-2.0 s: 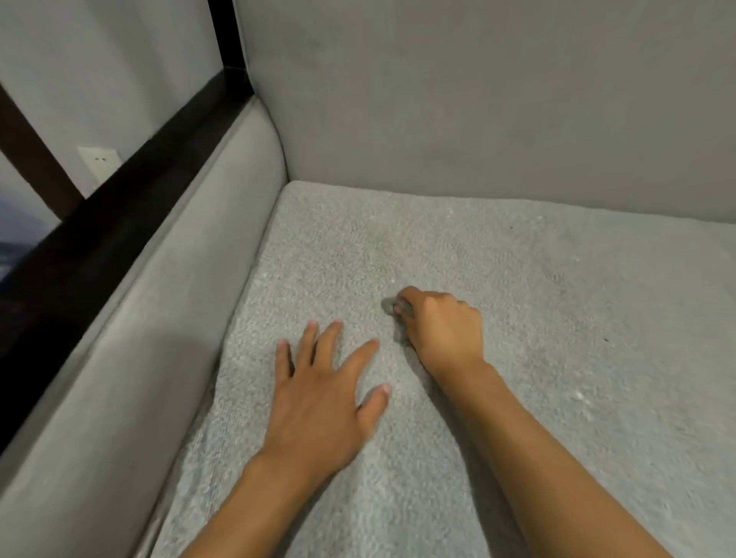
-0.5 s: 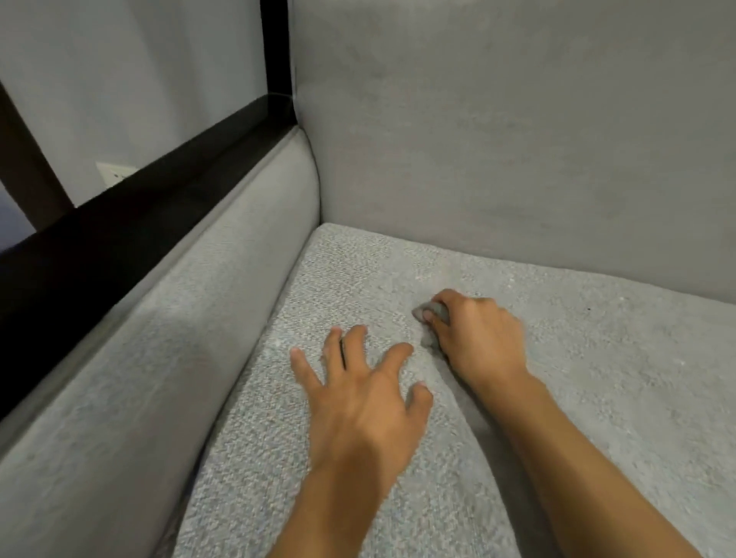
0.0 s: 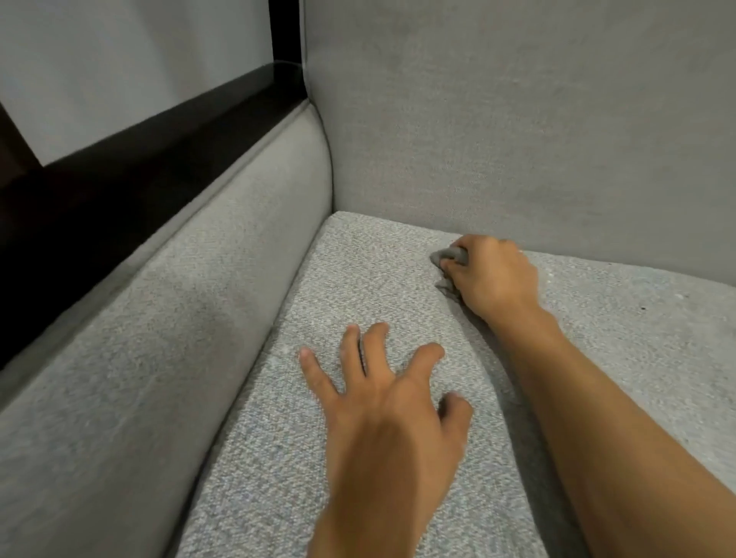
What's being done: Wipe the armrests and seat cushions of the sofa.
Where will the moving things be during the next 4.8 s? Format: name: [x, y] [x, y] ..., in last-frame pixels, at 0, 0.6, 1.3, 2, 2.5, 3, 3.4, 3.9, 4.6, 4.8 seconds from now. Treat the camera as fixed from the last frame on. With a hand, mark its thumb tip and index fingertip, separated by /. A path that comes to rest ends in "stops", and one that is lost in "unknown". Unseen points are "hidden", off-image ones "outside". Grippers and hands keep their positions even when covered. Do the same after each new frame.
small gray cleaning cloth: [452, 260] [466, 295] [563, 300] [495, 265] [620, 416] outside outside outside outside outside
left hand: [454, 402]/[436, 367] [455, 401]/[435, 360] [465, 387]/[444, 334] [463, 384]/[441, 333] [463, 389]/[440, 339] [604, 511]/[596, 440] outside/[650, 501] outside outside outside
right hand: [445, 258]/[450, 259] [451, 300]/[455, 298] [565, 298]/[563, 305] [483, 264]/[493, 275] [609, 410]/[598, 400] outside outside outside outside outside

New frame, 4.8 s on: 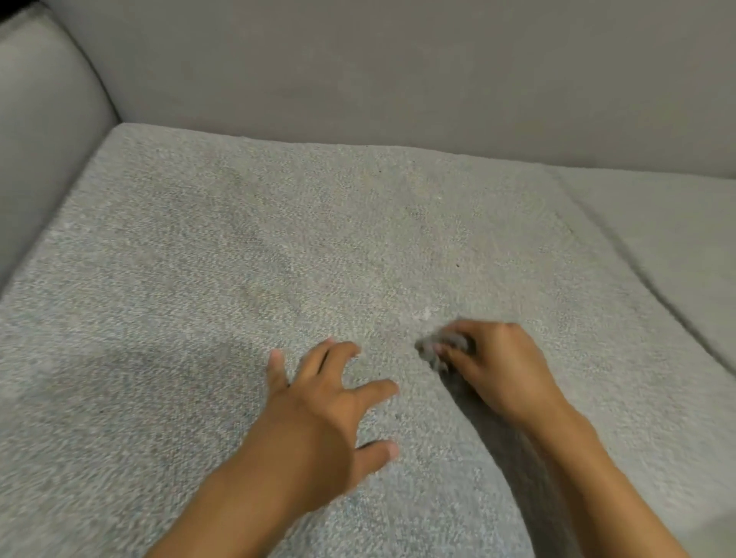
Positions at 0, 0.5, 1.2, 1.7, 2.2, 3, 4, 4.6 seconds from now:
small gray cleaning cloth: [444, 347] [466, 419] [438, 381] [436, 280] [431, 297] [399, 268] [376, 230] [355, 203]
left hand: [400, 441]/[400, 370] [398, 443]/[397, 370] [392, 446]/[393, 373] [396, 453]/[409, 371] [394, 344]/[382, 296] [388, 295]/[377, 253] [367, 252]/[352, 217] [365, 239]/[330, 196]
right hand: [438, 345]/[437, 342] [453, 411]/[445, 404] [432, 385]/[431, 370] [435, 280]/[433, 283] [426, 293]/[423, 293] [391, 275]/[394, 275] [364, 230]/[371, 235] [347, 206]/[350, 206]

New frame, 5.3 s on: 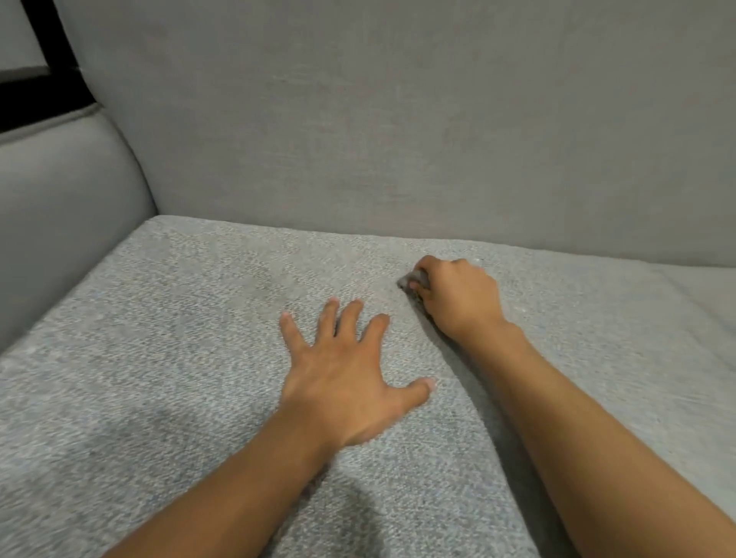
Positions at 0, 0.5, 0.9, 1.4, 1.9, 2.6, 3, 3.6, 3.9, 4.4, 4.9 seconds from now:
small gray cleaning cloth: [415, 282] [437, 339] [474, 415] [478, 359] [553, 425] [531, 302] [534, 308] [497, 274] [600, 386] [683, 513] outside
left hand: [431, 375]/[385, 307] [427, 373]/[394, 311] [428, 380]/[402, 320] [434, 373]/[414, 319] [437, 373]/[415, 322] [525, 335]/[495, 301] [524, 334]/[493, 298] [524, 331]/[489, 296] [501, 329]/[493, 301] [562, 432]/[541, 380] outside/[590, 520]
right hand: [414, 281]/[420, 276] [426, 341]/[434, 343] [455, 412]/[464, 410] [477, 364]/[480, 354] [546, 445]/[533, 431] [535, 300]/[530, 296] [524, 310]/[526, 310] [494, 278]/[495, 283] [588, 396]/[584, 398] [666, 532]/[654, 523] outside

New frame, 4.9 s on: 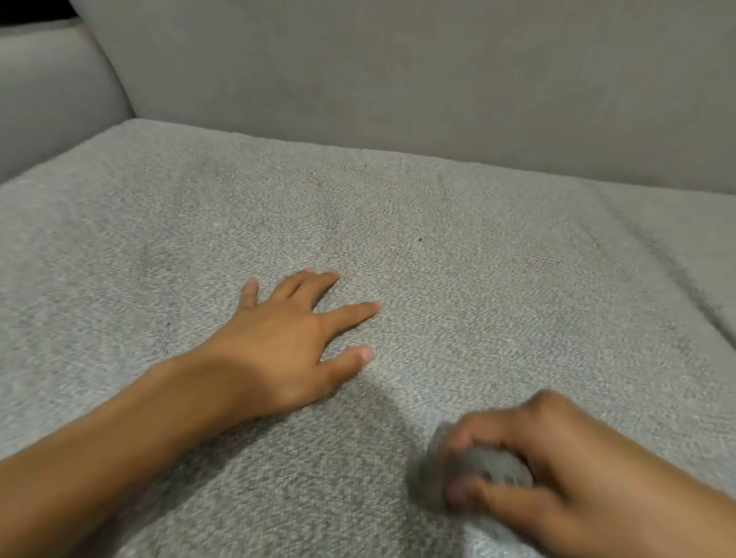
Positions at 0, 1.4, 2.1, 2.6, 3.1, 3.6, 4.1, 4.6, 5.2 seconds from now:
small gray cleaning cloth: [474, 474] [604, 419] [516, 272] [522, 230] [508, 200] [527, 180] [603, 213] [609, 314] [722, 450]
left hand: [370, 350]/[379, 293] [473, 340]/[464, 292] [481, 293]/[470, 251] [479, 248]/[464, 217] [479, 223]/[465, 198] [478, 224]/[466, 198] [482, 222]/[466, 199] [532, 287]/[520, 252] [548, 342]/[535, 295]
right hand: [441, 488]/[432, 466] [586, 418]/[565, 406] [500, 275]/[500, 272] [516, 225]/[518, 228] [504, 199]/[507, 197] [532, 179]/[535, 189] [602, 210]/[611, 219] [595, 318]/[595, 322] [703, 441]/[683, 407]

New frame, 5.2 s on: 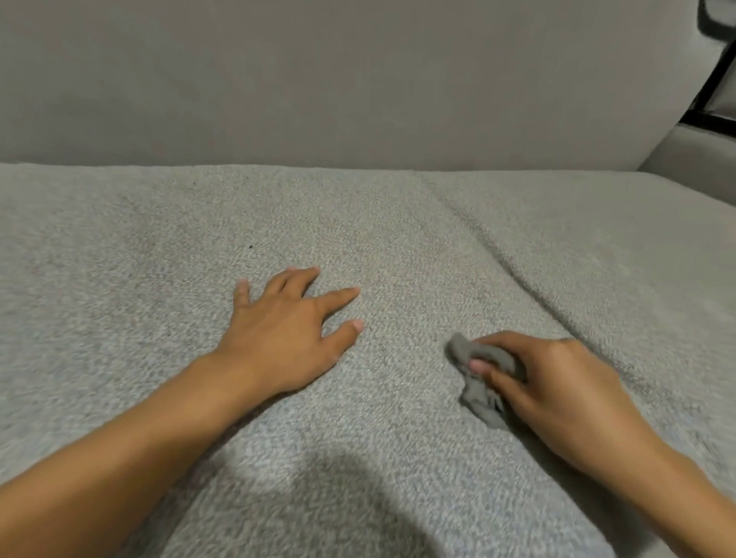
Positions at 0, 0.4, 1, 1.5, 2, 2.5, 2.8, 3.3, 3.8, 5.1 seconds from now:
small gray cleaning cloth: [485, 373] [493, 442] [437, 416] [597, 379] [512, 283] [484, 247] [500, 268] [622, 344] [721, 322] [653, 280]
left hand: [363, 319]/[356, 279] [371, 375]/[373, 319] [395, 356]/[395, 309] [495, 337]/[490, 298] [482, 280]/[472, 255] [472, 255]/[461, 233] [472, 255]/[462, 231] [576, 297]/[569, 271] [637, 309]/[610, 280] [653, 305]/[624, 274]
right hand: [470, 370]/[462, 346] [476, 442]/[467, 400] [418, 424]/[411, 385] [581, 373]/[572, 360] [509, 279]/[515, 275] [479, 240]/[478, 240] [496, 264]/[504, 268] [609, 337]/[605, 318] [711, 324]/[705, 320] [637, 273]/[643, 285]

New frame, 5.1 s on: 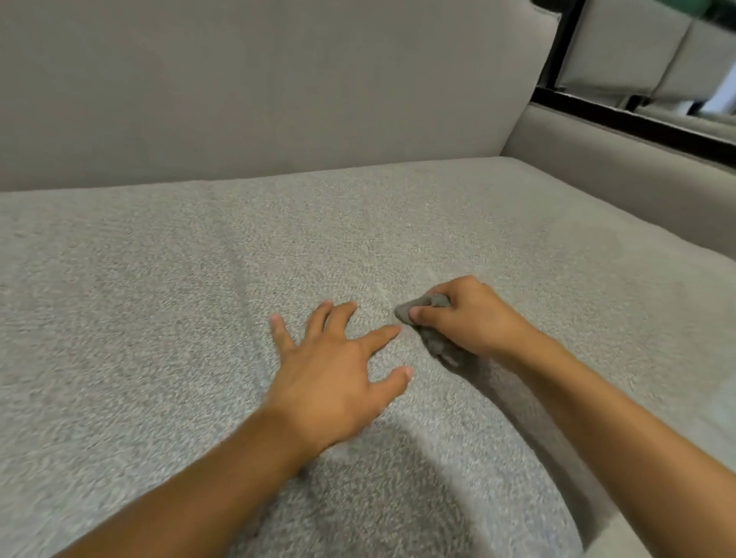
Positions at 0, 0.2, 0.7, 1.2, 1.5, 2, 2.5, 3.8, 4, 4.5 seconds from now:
small gray cleaning cloth: [429, 319] [444, 328] [481, 379] [581, 358] [646, 335] [682, 310] [692, 301] [539, 254] [481, 268] [417, 238]
left hand: [410, 363]/[396, 314] [408, 364]/[395, 316] [407, 367]/[398, 319] [529, 368]/[497, 320] [571, 360]/[542, 319] [633, 339]/[605, 303] [650, 322]/[620, 290] [510, 289]/[476, 264] [440, 285]/[411, 262] [355, 291]/[337, 266]
right hand: [411, 311]/[419, 325] [424, 317]/[432, 331] [461, 366]/[466, 373] [581, 354]/[577, 344] [650, 333]/[645, 331] [682, 306]/[675, 309] [692, 297]/[684, 298] [525, 255]/[530, 268] [469, 263]/[482, 278] [412, 234]/[424, 242]

